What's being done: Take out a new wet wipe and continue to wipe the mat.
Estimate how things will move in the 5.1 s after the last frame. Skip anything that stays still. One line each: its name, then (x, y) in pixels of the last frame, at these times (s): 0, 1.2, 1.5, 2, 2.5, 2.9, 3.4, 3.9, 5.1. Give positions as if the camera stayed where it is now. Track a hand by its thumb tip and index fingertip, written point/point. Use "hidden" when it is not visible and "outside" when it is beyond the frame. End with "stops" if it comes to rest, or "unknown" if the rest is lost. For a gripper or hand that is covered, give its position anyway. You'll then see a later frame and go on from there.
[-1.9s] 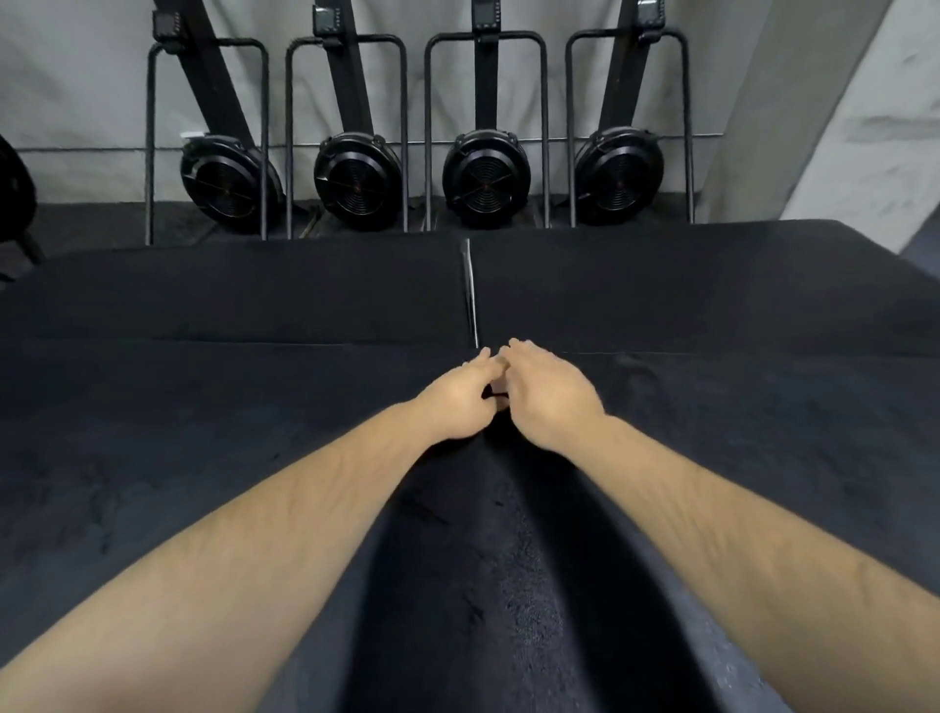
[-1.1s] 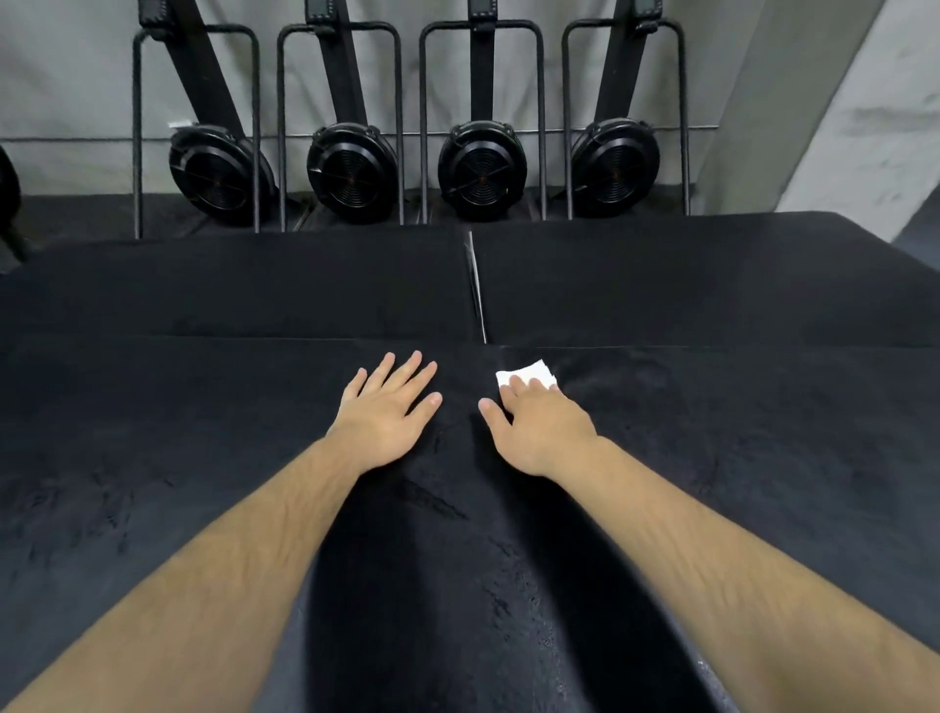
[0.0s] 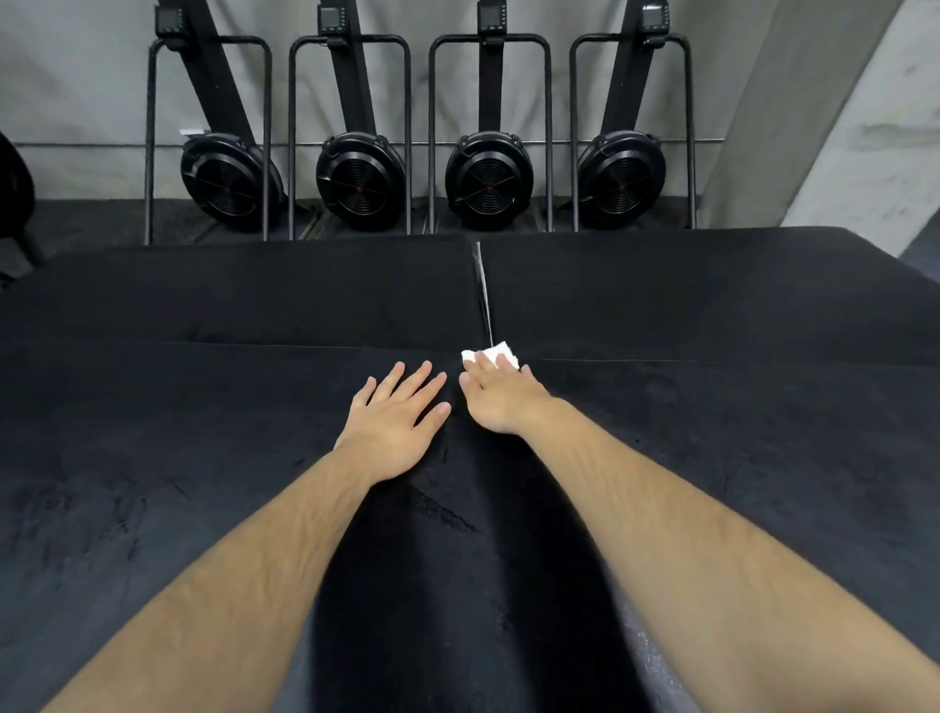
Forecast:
white folded wet wipe: (491, 357) (511, 438) (502, 428) (491, 409) (493, 454) (467, 465) (520, 459) (523, 486) (486, 547)
left hand: (441, 402)/(441, 370) (438, 400)/(439, 370) (439, 400)/(440, 370) (440, 400)/(439, 371) (462, 421)/(453, 392) (438, 475)/(437, 434) (435, 474)/(437, 435) (434, 471)/(436, 435) (454, 530)/(471, 496)
right hand: (470, 377)/(471, 358) (501, 466)/(490, 441) (521, 428)/(523, 441) (501, 401)/(504, 418) (508, 452)/(522, 493) (472, 461)/(480, 491) (525, 448)/(538, 479) (540, 483)/(543, 513) (487, 537)/(503, 577)

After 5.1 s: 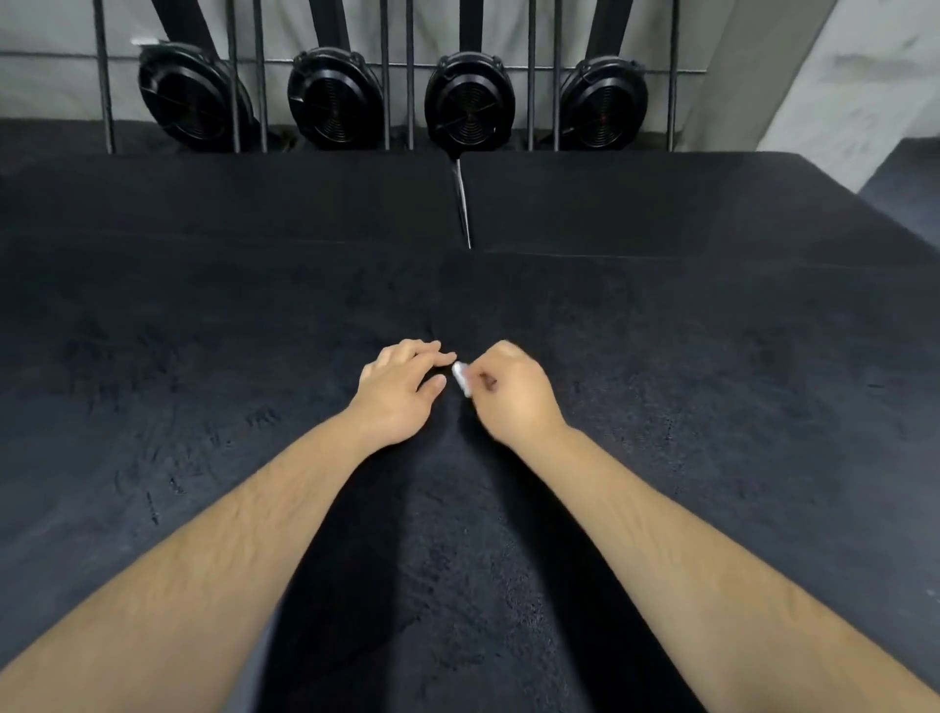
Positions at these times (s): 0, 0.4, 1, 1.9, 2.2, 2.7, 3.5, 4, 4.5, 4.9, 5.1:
white folded wet wipe: (463, 378) (475, 416) (478, 402) (486, 501) (526, 522) (478, 494) (500, 564) (481, 565) (474, 643) (496, 712) outside
left hand: (437, 372)/(451, 351) (436, 372)/(451, 349) (443, 414)/(451, 370) (423, 444)/(440, 394) (439, 499)/(451, 441) (433, 506)/(451, 448) (419, 510)/(452, 448) (425, 612)/(452, 532) (424, 614)/(453, 534) (426, 654)/(459, 573) (414, 705)/(448, 614)
right hand: (464, 370)/(476, 400) (479, 408)/(496, 440) (489, 395)/(484, 410) (491, 493)/(505, 521) (542, 515)/(550, 556) (480, 478)/(492, 506) (504, 552)/(524, 584) (485, 549)/(504, 578) (478, 629)/(497, 677) (501, 686)/outside (526, 702)/outside

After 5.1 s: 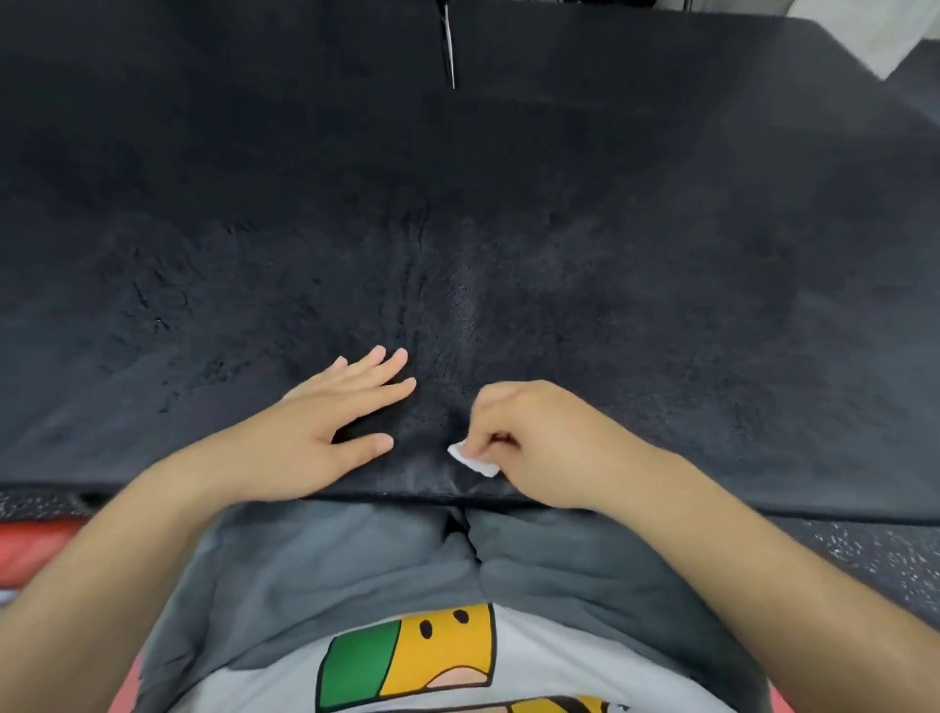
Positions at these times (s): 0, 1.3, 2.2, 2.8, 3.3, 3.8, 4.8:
white folded wet wipe: (473, 460) (321, 436) (339, 331) (367, 336) (359, 272) (398, 232) (385, 183)
left hand: (387, 437)/(418, 374) (323, 373)/(341, 317) (295, 371)/(313, 346) (352, 360)/(358, 340) (359, 320)/(344, 283) (364, 285)/(357, 267) (389, 251)/(354, 195)
right hand: (482, 437)/(481, 462) (337, 422)/(329, 445) (349, 325)/(348, 345) (385, 333)/(371, 353) (376, 268)/(375, 290) (415, 227)/(415, 249) (411, 192)/(406, 198)

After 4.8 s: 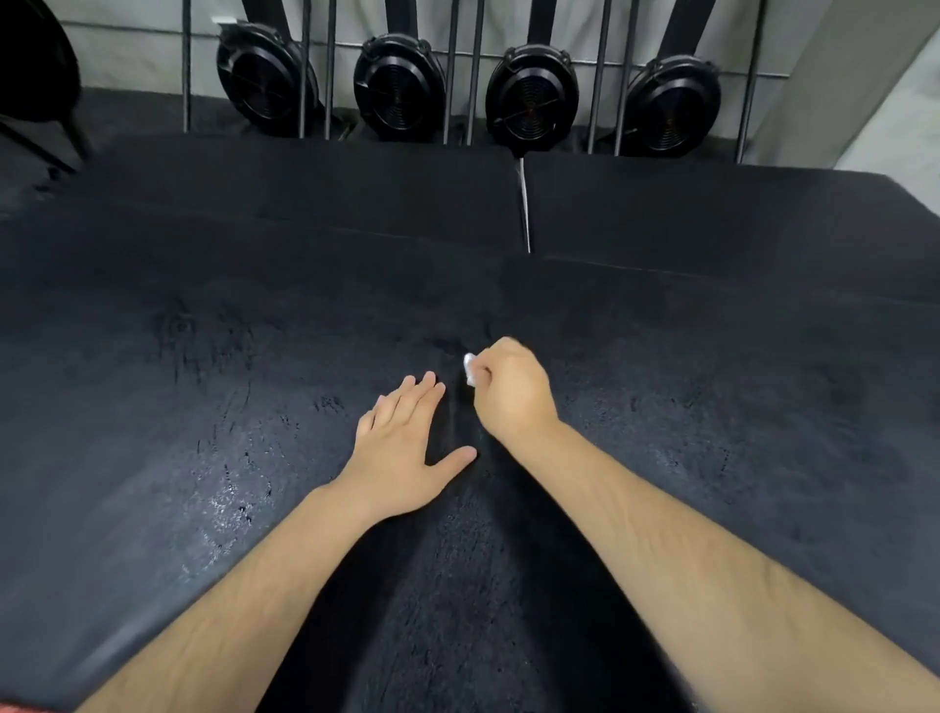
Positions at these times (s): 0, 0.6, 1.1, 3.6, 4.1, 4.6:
white folded wet wipe: (470, 369) (480, 346) (473, 336) (449, 240) (421, 321) (444, 263)
left hand: (470, 443)/(438, 376) (519, 376)/(490, 333) (484, 356)/(487, 326) (457, 252)/(462, 234) (429, 340)/(437, 313) (452, 279)/(457, 257)
right hand: (492, 373)/(491, 391) (528, 382)/(544, 330) (506, 411)/(531, 367) (491, 349)/(492, 283) (469, 340)/(494, 324) (462, 342)/(472, 310)

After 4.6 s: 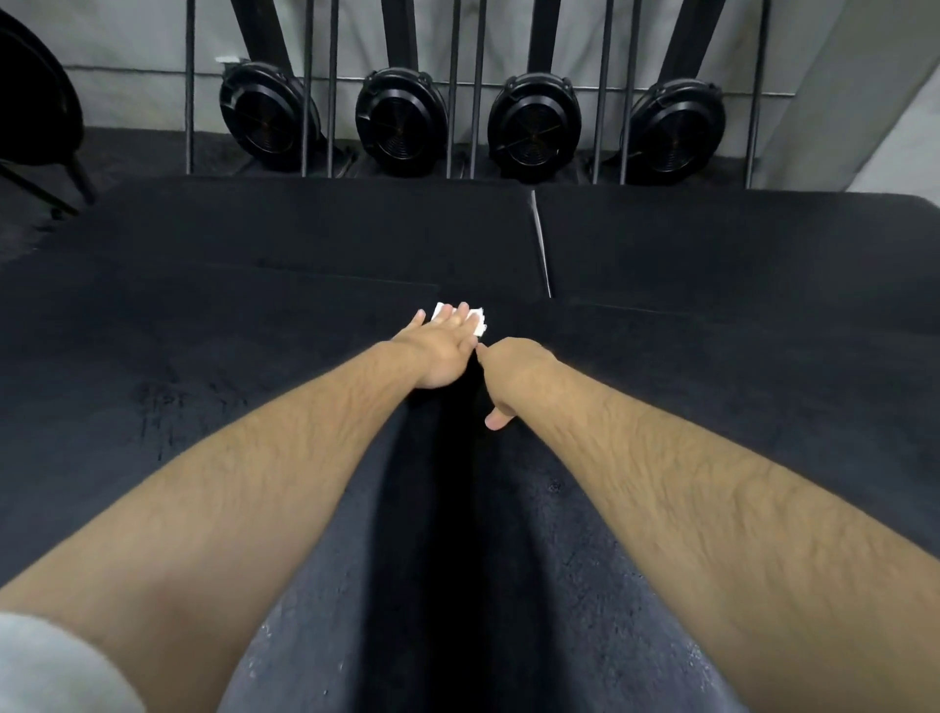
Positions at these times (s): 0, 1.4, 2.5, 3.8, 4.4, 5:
white folded wet wipe: (460, 318) (423, 483) (414, 491) (418, 606) (365, 663) (343, 619)
left hand: (469, 336)/(474, 309) (437, 518)/(455, 465) (430, 523)/(446, 475) (433, 659)/(470, 596) outside/(445, 672) outside
right hand: (483, 408)/(491, 368) (568, 502)/(513, 461) (532, 491)/(494, 459) (471, 594)/(435, 588) (414, 644)/(373, 654) (387, 646)/(351, 627)

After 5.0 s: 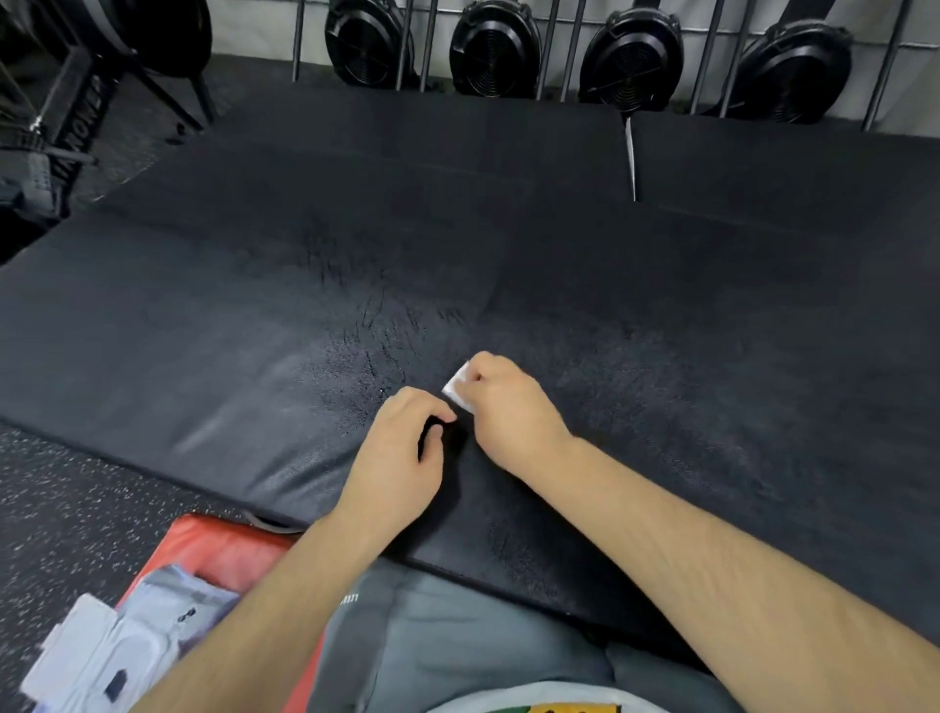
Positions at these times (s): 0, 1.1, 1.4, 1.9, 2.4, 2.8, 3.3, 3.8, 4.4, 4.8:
white folded wet wipe: (460, 387) (454, 477) (454, 517) (449, 553) (402, 532) (421, 470) (453, 375) (381, 493) (371, 487) (386, 426)
left hand: (428, 433)/(450, 423) (426, 447)/(452, 424) (410, 457)/(444, 432) (413, 456)/(449, 438) (394, 452)/(445, 441) (398, 448)/(444, 435) (413, 419)/(443, 396) (422, 411)/(434, 382) (370, 450)/(396, 420) (360, 444)/(385, 419)
right hand: (491, 408)/(464, 395) (484, 488)/(474, 502) (487, 518)/(467, 537) (476, 549)/(447, 562) (427, 539)/(411, 549) (444, 483)/(432, 494) (482, 398)/(474, 399) (395, 505)/(393, 509) (373, 491)/(375, 498) (395, 433)/(383, 440)

